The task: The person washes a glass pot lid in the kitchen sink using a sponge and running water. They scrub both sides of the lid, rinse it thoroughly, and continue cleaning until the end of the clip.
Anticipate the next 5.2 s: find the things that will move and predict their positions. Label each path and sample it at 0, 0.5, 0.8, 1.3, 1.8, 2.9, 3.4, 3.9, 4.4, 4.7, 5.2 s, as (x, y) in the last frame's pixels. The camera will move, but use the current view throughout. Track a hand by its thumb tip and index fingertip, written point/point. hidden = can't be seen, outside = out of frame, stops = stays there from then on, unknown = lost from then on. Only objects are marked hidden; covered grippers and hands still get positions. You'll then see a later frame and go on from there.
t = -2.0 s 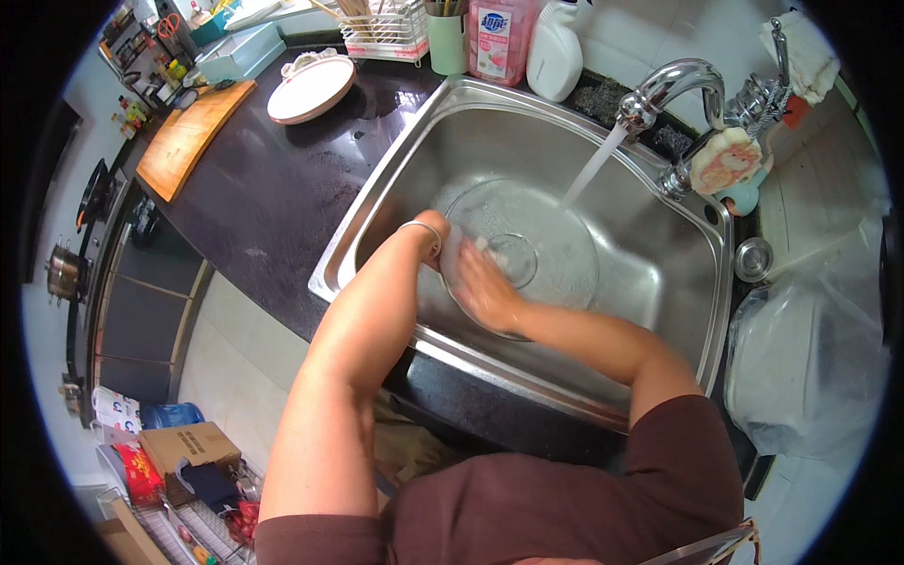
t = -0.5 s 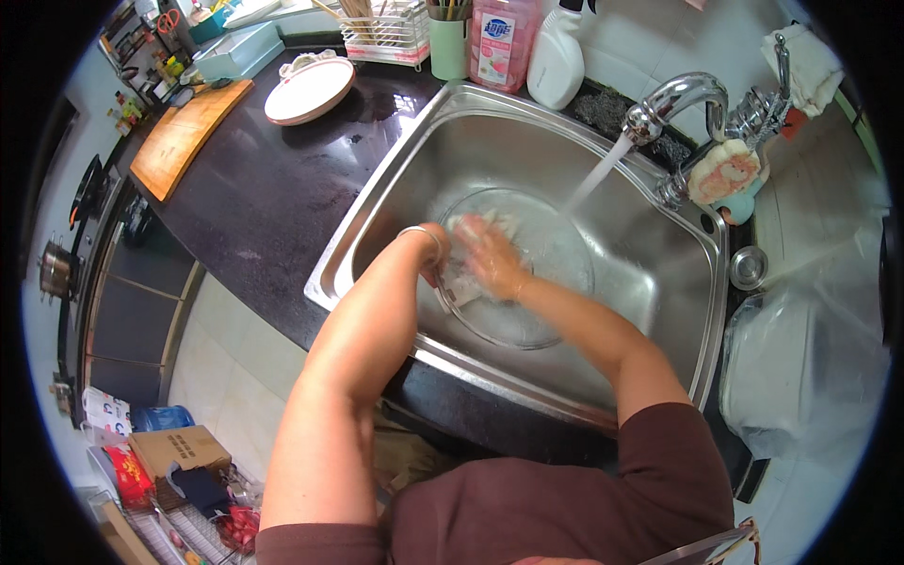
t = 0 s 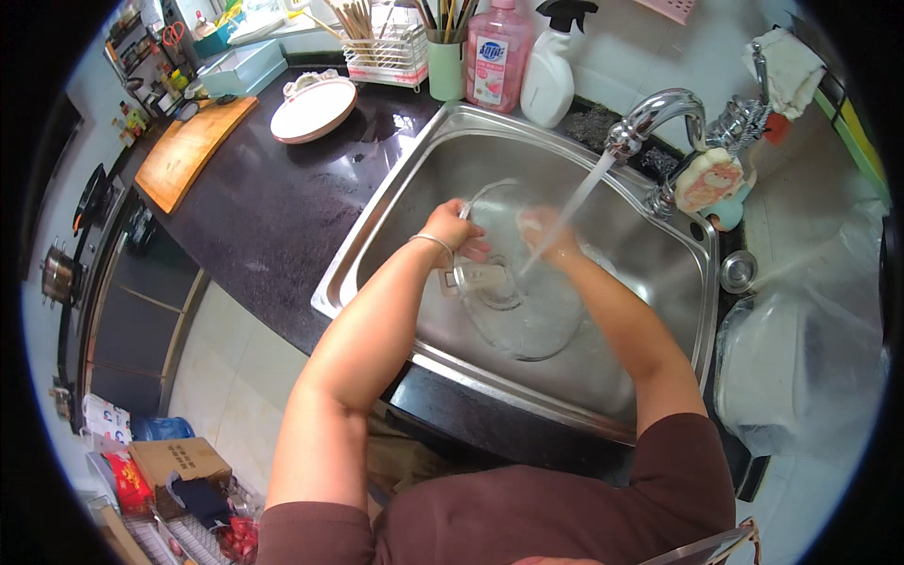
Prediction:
glass pot lid with cream handle: (518, 271) (526, 254) (553, 289) (548, 286) (550, 286) (535, 293) (537, 281) (540, 287) (543, 291) (548, 278) (528, 290)
white dishcloth: (533, 226) (510, 207) (618, 231) (607, 227) (603, 218) (537, 225) (558, 197) (518, 217) (534, 209) (605, 213) (522, 230)
left hand: (481, 228)/(480, 218) (501, 215)/(514, 198) (541, 241)/(548, 227) (530, 234)/(531, 224) (530, 234)/(531, 226) (520, 235)/(517, 233) (508, 219)/(514, 219) (508, 237)/(513, 237) (518, 234)/(522, 235) (518, 228)/(521, 228) (517, 250)/(521, 245)
right hand: (527, 225)/(528, 212) (529, 231)/(513, 213) (608, 224)/(612, 207) (606, 214)/(611, 203) (602, 214)/(605, 200) (561, 223)/(561, 207) (562, 209)/(568, 196) (532, 231)/(533, 213) (551, 217)/(550, 204) (598, 203)/(605, 189) (539, 236)/(538, 218)

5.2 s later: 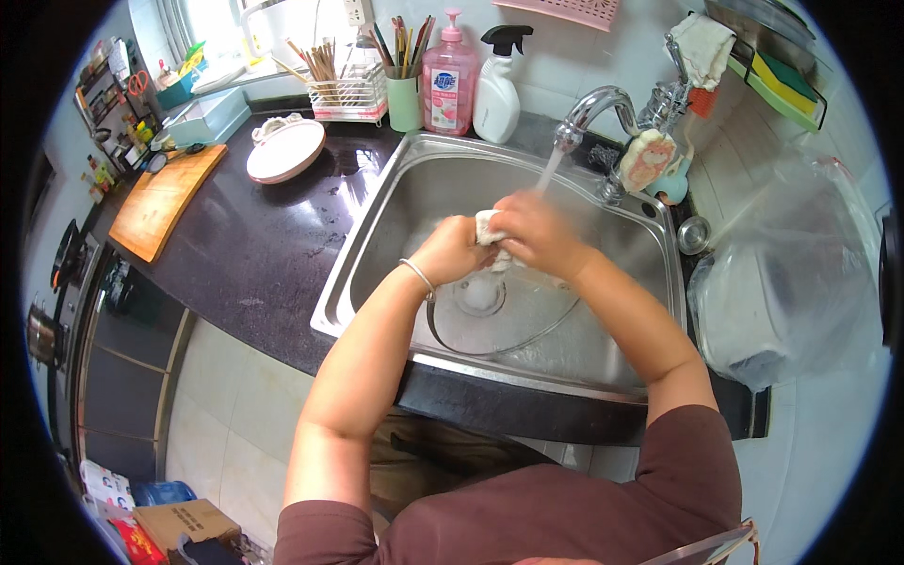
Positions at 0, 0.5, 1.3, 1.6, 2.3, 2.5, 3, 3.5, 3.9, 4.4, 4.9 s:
glass pot lid with cream handle: (506, 287) (513, 284) (503, 283) (510, 276) (507, 273) (506, 271) (518, 282) (515, 278) (502, 286) (508, 283) (498, 257)
white dishcloth: (492, 233) (518, 206) (541, 223) (530, 240) (520, 246) (528, 203) (545, 212) (548, 220) (501, 229) (486, 224) (562, 221)
left hand: (490, 253)/(492, 248) (496, 247)/(496, 246) (491, 239)/(494, 239) (489, 226)/(485, 235) (482, 229)/(479, 234) (480, 233)/(482, 234) (495, 246)/(498, 240) (489, 239)/(492, 234) (483, 239)/(483, 243) (488, 240)/(483, 243) (478, 224)/(472, 215)
right hand: (507, 236)/(505, 219) (535, 215)/(536, 203) (547, 216)/(549, 201) (526, 224)/(534, 215) (522, 241)/(522, 228) (529, 221)/(527, 207) (545, 211)/(547, 199) (552, 211)/(557, 197) (520, 226)/(521, 212) (509, 229)/(505, 215) (563, 205)/(570, 194)

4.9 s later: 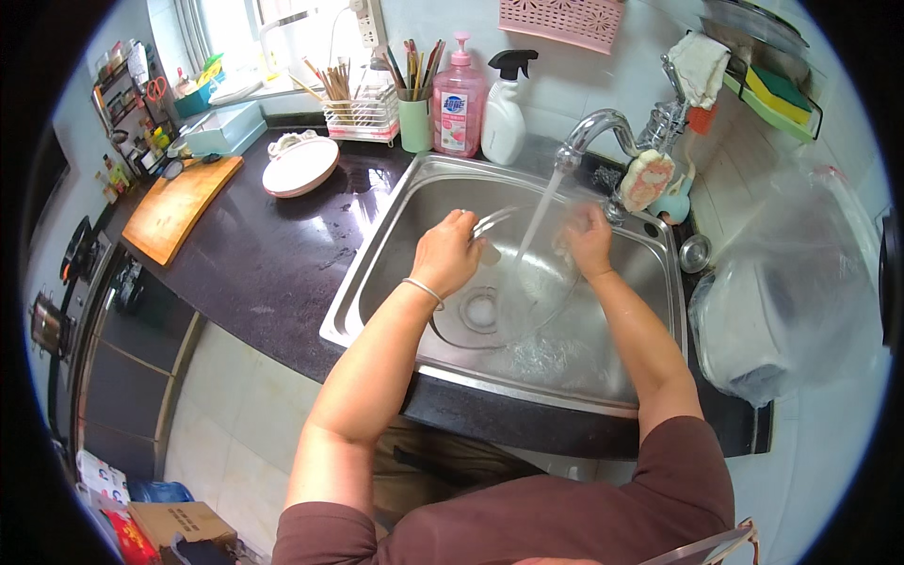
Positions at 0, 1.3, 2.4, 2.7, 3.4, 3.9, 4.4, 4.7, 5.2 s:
glass pot lid with cream handle: (501, 275) (495, 262) (498, 266) (494, 253) (524, 270) (520, 258) (496, 273) (498, 263) (507, 250)
white dishcloth: (565, 240) (559, 229) (481, 224) (544, 257) (600, 267) (599, 276) (600, 296) (575, 310) (589, 284)
left hand: (483, 243)/(477, 234) (477, 240)/(475, 233) (465, 221)/(467, 228) (449, 215)/(455, 220) (447, 236)/(443, 259) (439, 231)/(460, 240) (428, 234)/(437, 235) (433, 241)/(435, 207) (433, 232)/(430, 237)
right hand: (566, 225)/(572, 214) (561, 212)/(569, 200) (494, 243)/(491, 212) (545, 249)/(546, 226) (597, 253)/(609, 236) (595, 281)/(606, 277) (595, 276)/(594, 270) (571, 286)/(567, 287) (589, 259)/(586, 257)

